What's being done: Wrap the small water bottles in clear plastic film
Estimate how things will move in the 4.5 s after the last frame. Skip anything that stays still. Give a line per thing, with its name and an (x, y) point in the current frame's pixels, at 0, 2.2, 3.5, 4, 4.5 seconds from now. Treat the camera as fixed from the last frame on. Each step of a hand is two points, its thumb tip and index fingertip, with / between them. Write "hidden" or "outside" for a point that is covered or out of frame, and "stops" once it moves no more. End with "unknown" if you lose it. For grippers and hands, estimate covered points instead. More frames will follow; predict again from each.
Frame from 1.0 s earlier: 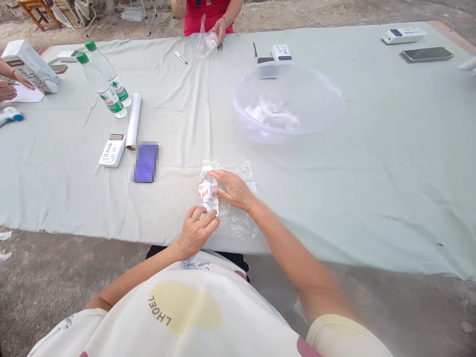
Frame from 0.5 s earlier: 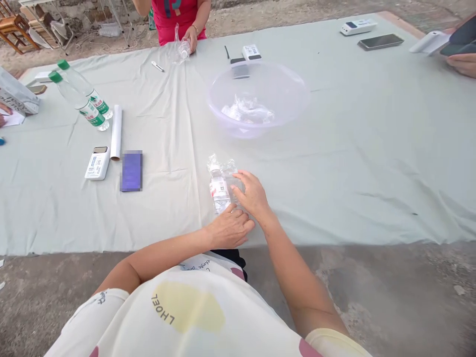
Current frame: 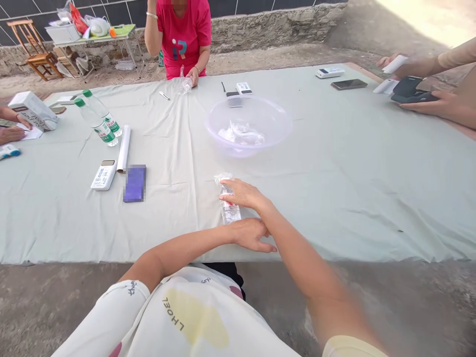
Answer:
small water bottle with red label: (229, 201) (181, 114) (179, 118) stops
clear plastic film sheet: (229, 200) (182, 114) stops
clear plastic film sheet: hidden hidden (241, 136) (247, 115) (196, 202)
left hand: (275, 252)/(276, 240) (186, 194)/(194, 193) (187, 195)/(194, 193) (186, 194)/(194, 192) (187, 189)/(190, 189)
right hand: (221, 196)/(221, 184) (171, 104)/(177, 106) (229, 112)/(234, 110) (246, 116)/(244, 116) (197, 218)/(197, 213)

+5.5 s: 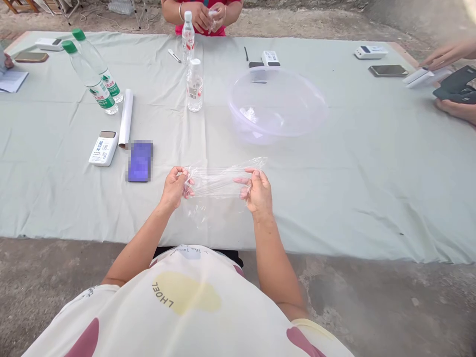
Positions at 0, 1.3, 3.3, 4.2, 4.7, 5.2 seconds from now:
small water bottle with red label: (188, 35) (188, 35) (204, 200) (194, 201) (190, 198) (184, 198)
clear plastic film sheet: (219, 185) (212, 199) (215, 198) (213, 202) stops
left hand: (190, 171)/(185, 174) (206, 215)/(201, 176) (201, 213)/(193, 175) (184, 221)/(186, 207) (180, 223)/(176, 206) (173, 223)/(171, 223)
right hand: (254, 167)/(245, 172) (210, 185)/(201, 182) (207, 185)/(201, 190) (194, 189)/(200, 184) (186, 188)/(199, 182) (181, 178)/(178, 173)

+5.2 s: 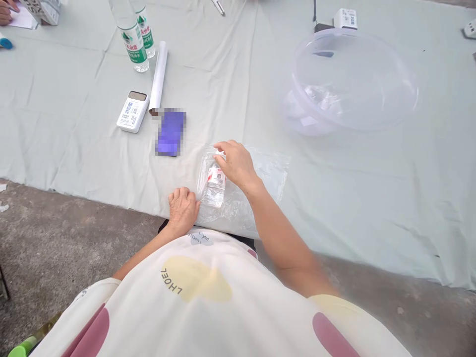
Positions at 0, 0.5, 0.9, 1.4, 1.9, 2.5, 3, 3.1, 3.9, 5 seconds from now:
small water bottle with red label: (216, 179) (216, 181) (222, 180) (243, 176) (272, 183) (287, 183) (273, 169) (267, 178) (248, 159) (249, 61)
clear plastic film sheet: (244, 188) (240, 188) (247, 188) (258, 183) (275, 180) (288, 182) (283, 164) (274, 175) (248, 159) (249, 61)
left hand: (197, 203)/(194, 202) (199, 202)/(201, 206) (214, 209)/(217, 213) (258, 225)/(254, 215) unknown
right hand: (216, 157)/(212, 150) (219, 152)/(213, 157) (238, 160)/(223, 162) (256, 168)/(247, 162) (267, 181)/(274, 172) (295, 189)/(294, 185) (357, 182)/(339, 176) (354, 171)/(338, 161) (259, 138)/(254, 135) (237, 66)/(271, 35)

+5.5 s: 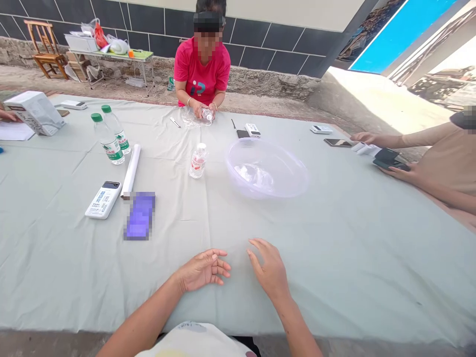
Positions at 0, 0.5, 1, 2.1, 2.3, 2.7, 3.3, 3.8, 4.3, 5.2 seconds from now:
small water bottle with red label: (207, 115) (207, 115) (207, 115) (207, 115) (207, 115) (207, 115) (207, 115) (207, 115) (207, 115) (176, 150)
left hand: (217, 256)/(226, 256) (211, 258)/(218, 256) (207, 259)/(215, 256) (209, 259)/(217, 257) stops
right hand: (253, 251)/(251, 241) (299, 285)/(303, 275) (306, 294)/(307, 282) (237, 240)/(230, 237) (236, 240)/(230, 238) (236, 240)/(231, 238) (262, 211)/(262, 207) (256, 194)/(262, 186) (251, 152)/(246, 153) (173, 152)/(168, 148)

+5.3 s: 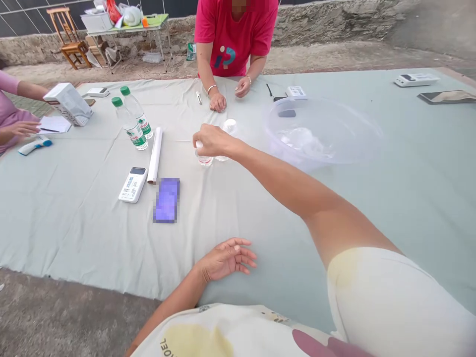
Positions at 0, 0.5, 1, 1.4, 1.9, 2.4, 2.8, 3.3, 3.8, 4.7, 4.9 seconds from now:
small water bottle with red label: (204, 153) (214, 174) (214, 174) (214, 174) (214, 174) (214, 174) (214, 174) (214, 174) (214, 174) (225, 171) (274, 227)
clear plastic film sheet: hidden hidden hidden (281, 187) (250, 238) (253, 242) (254, 240) (271, 248) (257, 248) (250, 254) (250, 254)
left hand: (240, 247)/(249, 244) (241, 246)/(249, 244) (241, 246)/(250, 244) (235, 233)/(248, 235) (254, 232)/(249, 220) (218, 233)/(208, 228) (195, 223)/(196, 218) (241, 270)/(247, 241) (241, 280)/(237, 228) stops
right hand: (202, 150)/(196, 147) (237, 134)/(238, 132) unknown

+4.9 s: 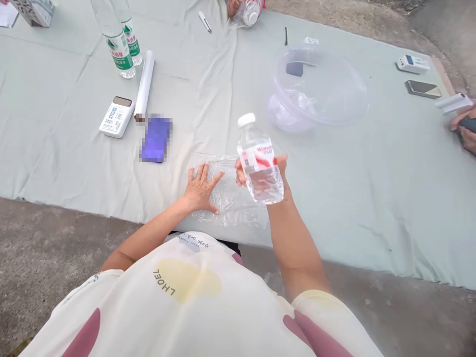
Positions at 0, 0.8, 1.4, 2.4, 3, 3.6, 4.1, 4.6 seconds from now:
small water bottle with red label: (259, 162) (224, 183) (214, 183) (210, 186) (226, 182) (244, 185) (269, 195) (270, 194)
clear plastic film sheet: (229, 191) (235, 189) (234, 187) (235, 189) (244, 192) (254, 190) (271, 194) (274, 193)
left hand: (217, 215)/(221, 173) (214, 212)/(213, 179) (192, 192)/(186, 179) (197, 206)/(198, 206) (224, 212)/(224, 219) (260, 244)/(257, 233) (272, 279)/(268, 269) (274, 219)/(266, 202)
right hand: (271, 144)/(239, 159) (225, 175)/(222, 182) (207, 177)/(220, 185) (203, 163)/(199, 170) (237, 169)/(225, 170) (274, 188)/(270, 176) (268, 193)/(273, 188) (276, 199)/(271, 195)

